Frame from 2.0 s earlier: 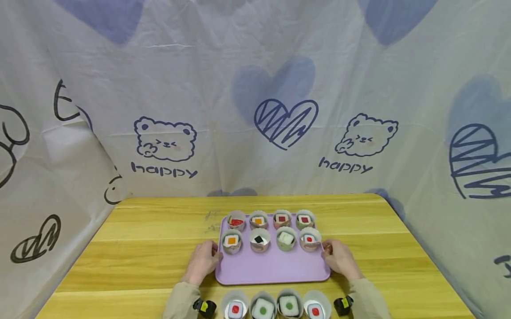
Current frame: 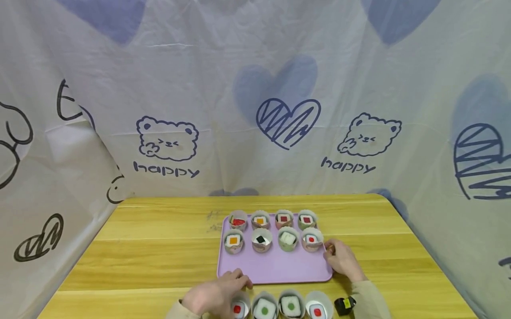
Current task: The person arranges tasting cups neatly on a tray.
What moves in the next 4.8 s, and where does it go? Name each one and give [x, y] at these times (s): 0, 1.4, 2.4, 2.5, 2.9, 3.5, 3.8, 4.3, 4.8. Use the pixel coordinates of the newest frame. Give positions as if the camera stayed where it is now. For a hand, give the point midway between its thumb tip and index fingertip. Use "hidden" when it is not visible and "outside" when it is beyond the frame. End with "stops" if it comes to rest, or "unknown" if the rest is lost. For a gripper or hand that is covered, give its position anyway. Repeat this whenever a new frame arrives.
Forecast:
paper cup with red-centered sushi piece: [239, 307] [236, 293] [233, 263] stops
left hand: [244, 300] [240, 293] [237, 258] [237, 257] stops

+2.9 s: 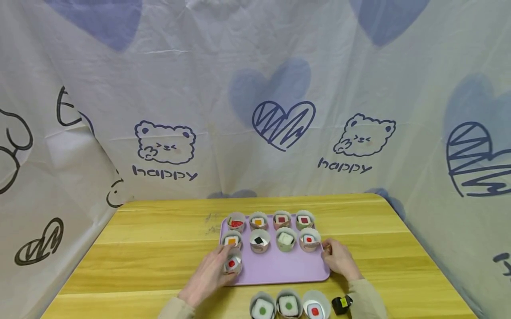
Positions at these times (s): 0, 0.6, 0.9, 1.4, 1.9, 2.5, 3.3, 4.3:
left hand: [236, 256] [237, 255] [237, 255] [237, 255] [238, 255] [235, 254] [248, 273] [269, 300]

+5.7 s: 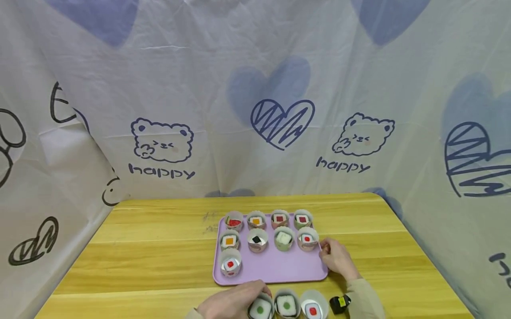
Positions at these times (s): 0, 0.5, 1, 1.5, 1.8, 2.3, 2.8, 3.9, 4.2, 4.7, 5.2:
paper cup with green-centered sushi piece: [260, 307] [260, 306] [258, 301] [259, 290] [258, 281] [259, 271] [261, 264] stops
left hand: [266, 305] [265, 304] [260, 298] [259, 285] [259, 276] [261, 265] [261, 257] stops

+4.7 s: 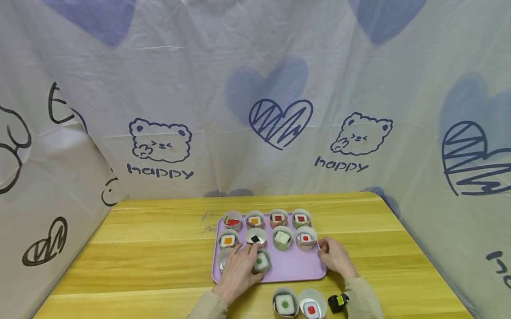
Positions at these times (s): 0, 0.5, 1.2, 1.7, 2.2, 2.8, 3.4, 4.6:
left hand: [260, 255] [260, 254] [233, 229] [212, 239] [215, 247] stops
right hand: [315, 245] [315, 245] [315, 245] [315, 245] [315, 245] [315, 244] [303, 238] [271, 304]

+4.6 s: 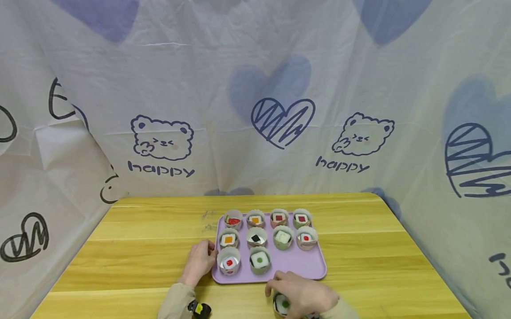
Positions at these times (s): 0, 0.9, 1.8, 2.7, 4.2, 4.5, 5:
paper cup with green-centered sushi piece: [284, 304] [283, 304] [283, 303] [288, 289] [285, 257] stops
right hand: [271, 303] [272, 306] [272, 306] [282, 289] [277, 253] stops

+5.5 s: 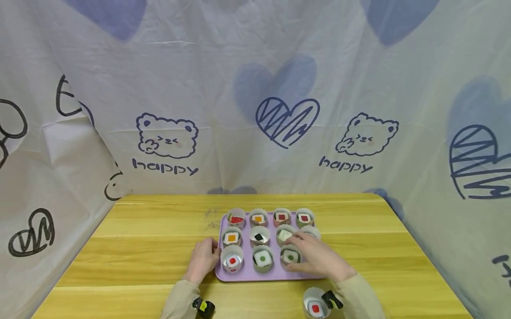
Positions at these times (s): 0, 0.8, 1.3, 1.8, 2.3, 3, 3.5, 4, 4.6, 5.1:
paper cup with red-centered sushi piece: [316, 304] [316, 304] [316, 304] [316, 304] [316, 304] [311, 303] [311, 301] [309, 292] [306, 272] [311, 255]
right hand: [282, 252] [293, 275] [296, 285] [298, 292] [299, 297] [302, 300] [303, 298] [298, 288] [294, 265] [300, 247]

